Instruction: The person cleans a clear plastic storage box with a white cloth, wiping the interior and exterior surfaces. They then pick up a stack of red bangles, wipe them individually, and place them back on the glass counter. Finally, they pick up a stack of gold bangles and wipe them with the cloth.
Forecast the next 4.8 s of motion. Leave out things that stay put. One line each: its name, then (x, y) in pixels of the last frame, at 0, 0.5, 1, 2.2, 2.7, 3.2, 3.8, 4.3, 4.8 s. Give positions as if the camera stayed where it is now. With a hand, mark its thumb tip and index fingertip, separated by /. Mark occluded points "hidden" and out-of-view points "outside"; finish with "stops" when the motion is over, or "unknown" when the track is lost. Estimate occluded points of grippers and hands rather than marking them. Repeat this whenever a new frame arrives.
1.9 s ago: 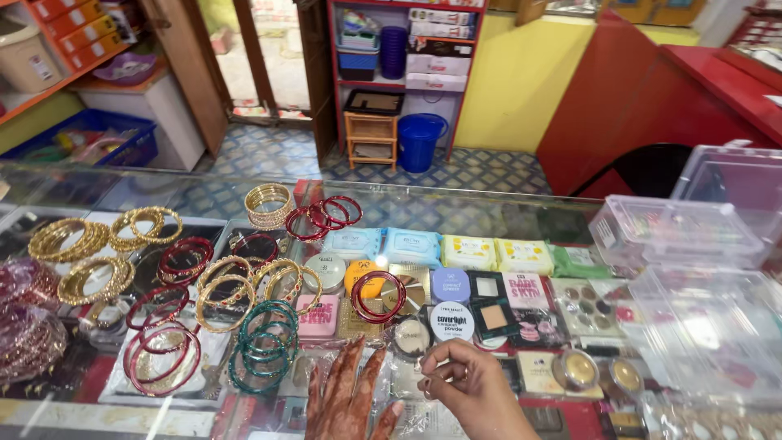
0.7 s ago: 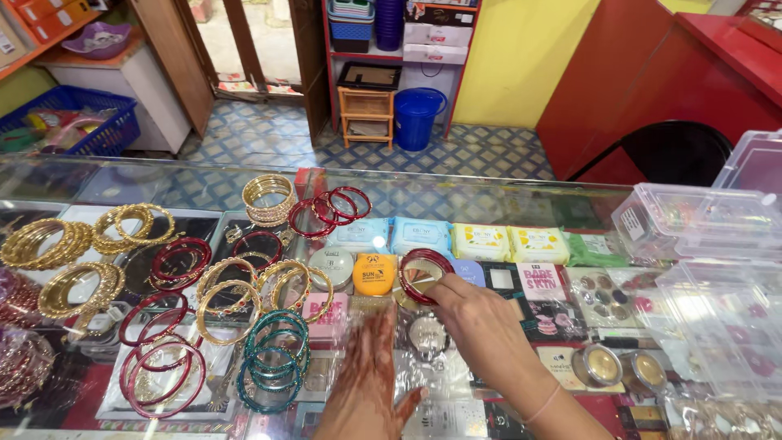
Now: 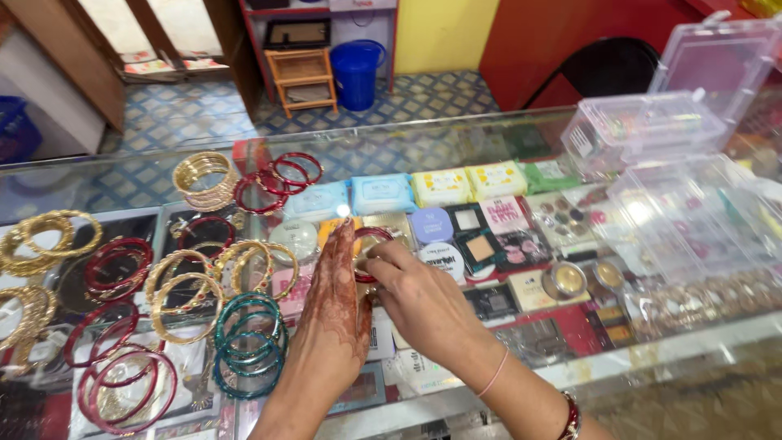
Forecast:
clear plastic bag: (373, 312) (438, 341) (502, 427) (497, 304) (511, 311) (501, 344) (464, 390) outside (411, 386)
left hand: (359, 305)/(343, 233) (433, 358)/(455, 297) outside (507, 260)/(499, 228) (516, 258)/(500, 225) (488, 280)/(462, 248) (460, 414)/(436, 386) outside/(355, 432) (342, 375)/(365, 365)
right hand: (383, 293)/(370, 270) (459, 359)/(437, 316) outside (508, 260)/(529, 232) (495, 283)/(495, 243) (485, 308)/(462, 274) (487, 439)/(463, 403) outside (481, 391)/(479, 334)

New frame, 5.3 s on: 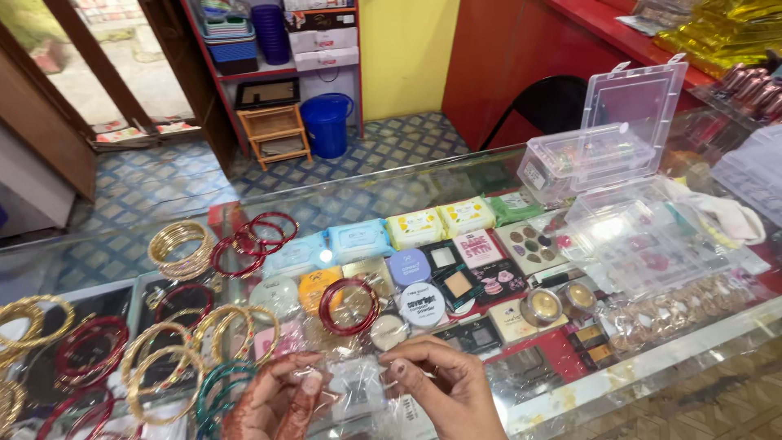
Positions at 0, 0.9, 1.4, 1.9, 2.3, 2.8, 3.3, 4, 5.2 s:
clear plastic bag: (354, 385) (389, 323) (384, 318) (348, 342) (340, 342) (340, 341) (332, 344) (347, 351) (263, 367)
small set of red bangles: (266, 232) (266, 232) (266, 232) (266, 232) (266, 232) (266, 232) (266, 232) (266, 232) (269, 214)
left hand: (315, 381)/(313, 359) (332, 318)/(340, 316) (361, 324)/(351, 318) (334, 354)/(303, 355) (288, 368)/(298, 371) (300, 374)/(296, 369) (289, 372)/(274, 356) (404, 401)/(366, 297) (312, 379)/(236, 313)
right hand: (396, 367)/(387, 362) (428, 317)/(414, 289) (424, 319)/(419, 290) (397, 343)/(393, 345) (405, 321)/(387, 328) (396, 363)/(379, 332) (405, 347)/(371, 288) (429, 332)/(387, 328) (293, 241)/(281, 221)

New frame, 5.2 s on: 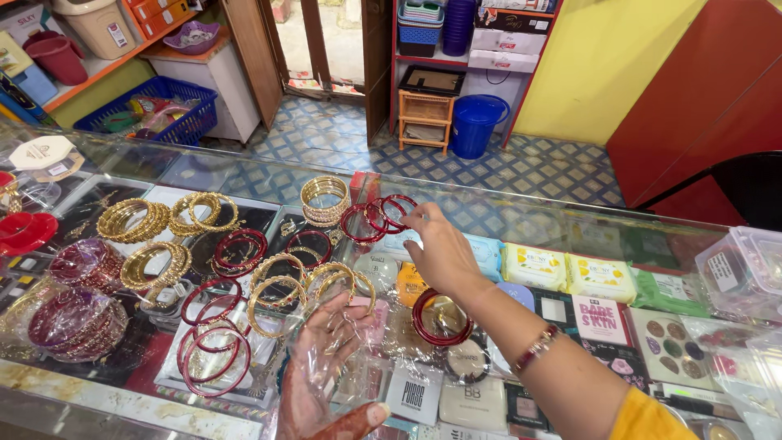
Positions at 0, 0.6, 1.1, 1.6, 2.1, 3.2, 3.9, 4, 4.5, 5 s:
clear plastic bag: (342, 361) (313, 349) (379, 331) (493, 383) (521, 399) (494, 379) (498, 377) (505, 373) (529, 376) (529, 376)
small set of red bangles: (395, 213) (396, 216) (448, 249) (578, 326) (604, 372) (632, 402) stops
small set of red bangles: (363, 222) (363, 222) (363, 222) (363, 222) (363, 222) (362, 223) (416, 250) (478, 293) (539, 362) (560, 387)
left hand: (381, 399)/(338, 297) (354, 379)/(320, 284) (430, 375)/(390, 268) outside/(523, 321) outside/(558, 345) (381, 250)/(378, 220) (422, 252)/(425, 237) (469, 303)/(473, 289) (553, 422)/(575, 359) (538, 426)/(554, 362)
right hand: (407, 247)/(403, 223) (402, 237)/(403, 227) (460, 269)/(456, 265) (606, 349)/(591, 339) (622, 424)/(623, 400) (518, 418)/(511, 382) (517, 430)/(522, 383) (531, 425)/(535, 380) (629, 425)/(620, 377) (596, 432)/(583, 376)

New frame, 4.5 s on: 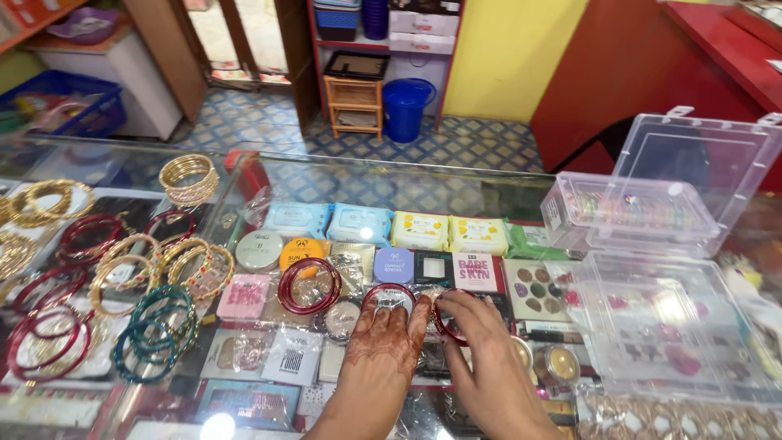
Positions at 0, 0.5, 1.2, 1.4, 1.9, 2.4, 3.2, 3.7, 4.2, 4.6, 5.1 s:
small set of red bangles: (389, 303) (397, 322) stops
stack of gold bangles: (12, 253) (12, 253) (12, 253) outside (28, 261) (75, 233) (420, 365) (551, 416) (566, 368) (607, 349) (671, 357)
white cloth with yellow patch: (761, 291) (761, 291) (761, 291) (761, 291) (761, 291) (761, 291) (761, 291) (761, 291) (761, 291) outside outside
left hand: (399, 355)/(416, 295) (338, 348)/(345, 287) outside/(12, 285) outside (30, 267)/(10, 218) (3, 246)/outside (423, 395)/(416, 285) outside/(580, 368) (637, 358)/(632, 330) (686, 330)/(669, 312) outside/(767, 326)
right hand: (448, 343)/(442, 302) (392, 347)/(377, 298) (59, 319)/(43, 285) (1, 307)/outside outside outside (394, 419)/(415, 313) outside/(611, 378) outside outside/(780, 322) outside

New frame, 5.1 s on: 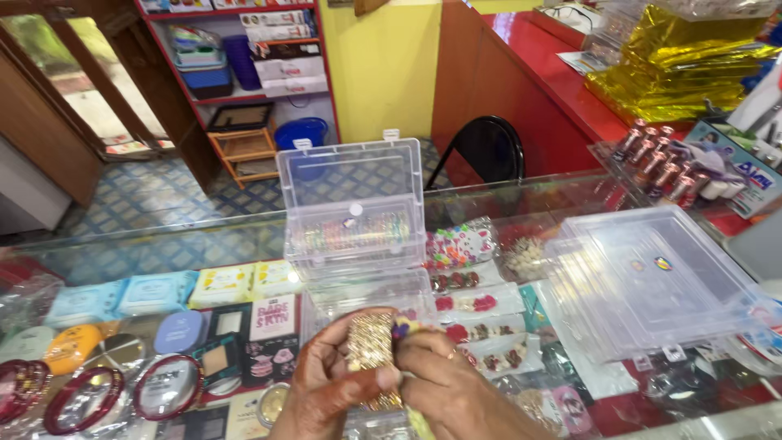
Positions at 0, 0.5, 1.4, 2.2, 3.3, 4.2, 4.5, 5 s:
stack of gold bangles: (373, 358) (357, 355) (328, 312) (326, 362) (295, 304) (308, 335) (307, 341) (306, 347)
white cloth with yellow patch: (409, 336) (404, 385) (359, 339) (311, 297) (391, 323) (403, 363) (380, 372) (407, 330)
left hand: (383, 377)/(389, 317) (376, 402)/(376, 313) (354, 380)/(345, 284) (337, 413)/(326, 292) (252, 291)/(282, 267) (269, 319)/(317, 295) (257, 319)/(327, 308) (265, 328)/(322, 308)
right hand: (406, 404)/(398, 394) (401, 365)/(377, 339) (329, 359)/(322, 333) (377, 341)/(332, 307) (425, 338)/(408, 311) (404, 370)/(409, 314) (395, 371)/(387, 353) (407, 355)/(389, 342)

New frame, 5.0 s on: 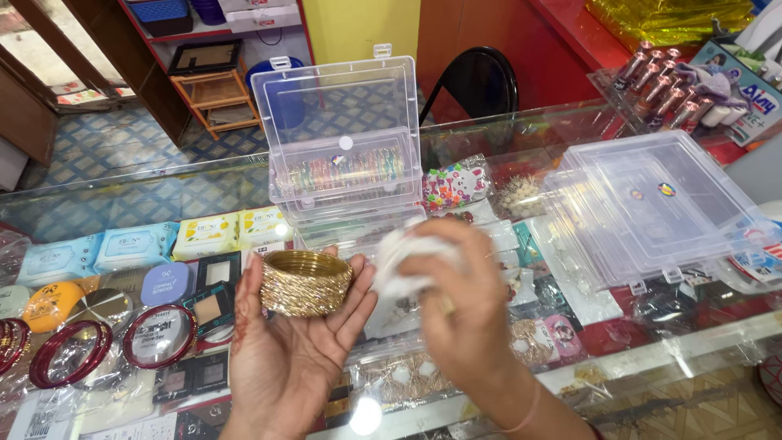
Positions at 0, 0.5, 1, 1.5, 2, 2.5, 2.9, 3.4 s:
stack of gold bangles: (304, 282) (340, 317) (314, 294) (324, 304) (322, 296) (321, 296) (340, 309) (361, 295)
white cloth with yellow patch: (413, 260) (396, 339) (362, 317) (391, 303) (381, 329) (360, 314) (378, 282) (481, 225)
left hand: (257, 266)/(317, 246) (370, 362)/(341, 263) (340, 334)/(341, 263) (351, 360)/(343, 258) (335, 345)/(349, 270) (345, 353)/(346, 269) (365, 367)/(356, 255) (380, 329)/(367, 256)
right hand: (413, 288)/(394, 274) (378, 322)/(351, 296) (370, 341)/(340, 335) (388, 297)/(360, 266) (366, 337)/(344, 314) (374, 342)/(353, 331) (415, 298)/(382, 267) (497, 250)/(461, 216)

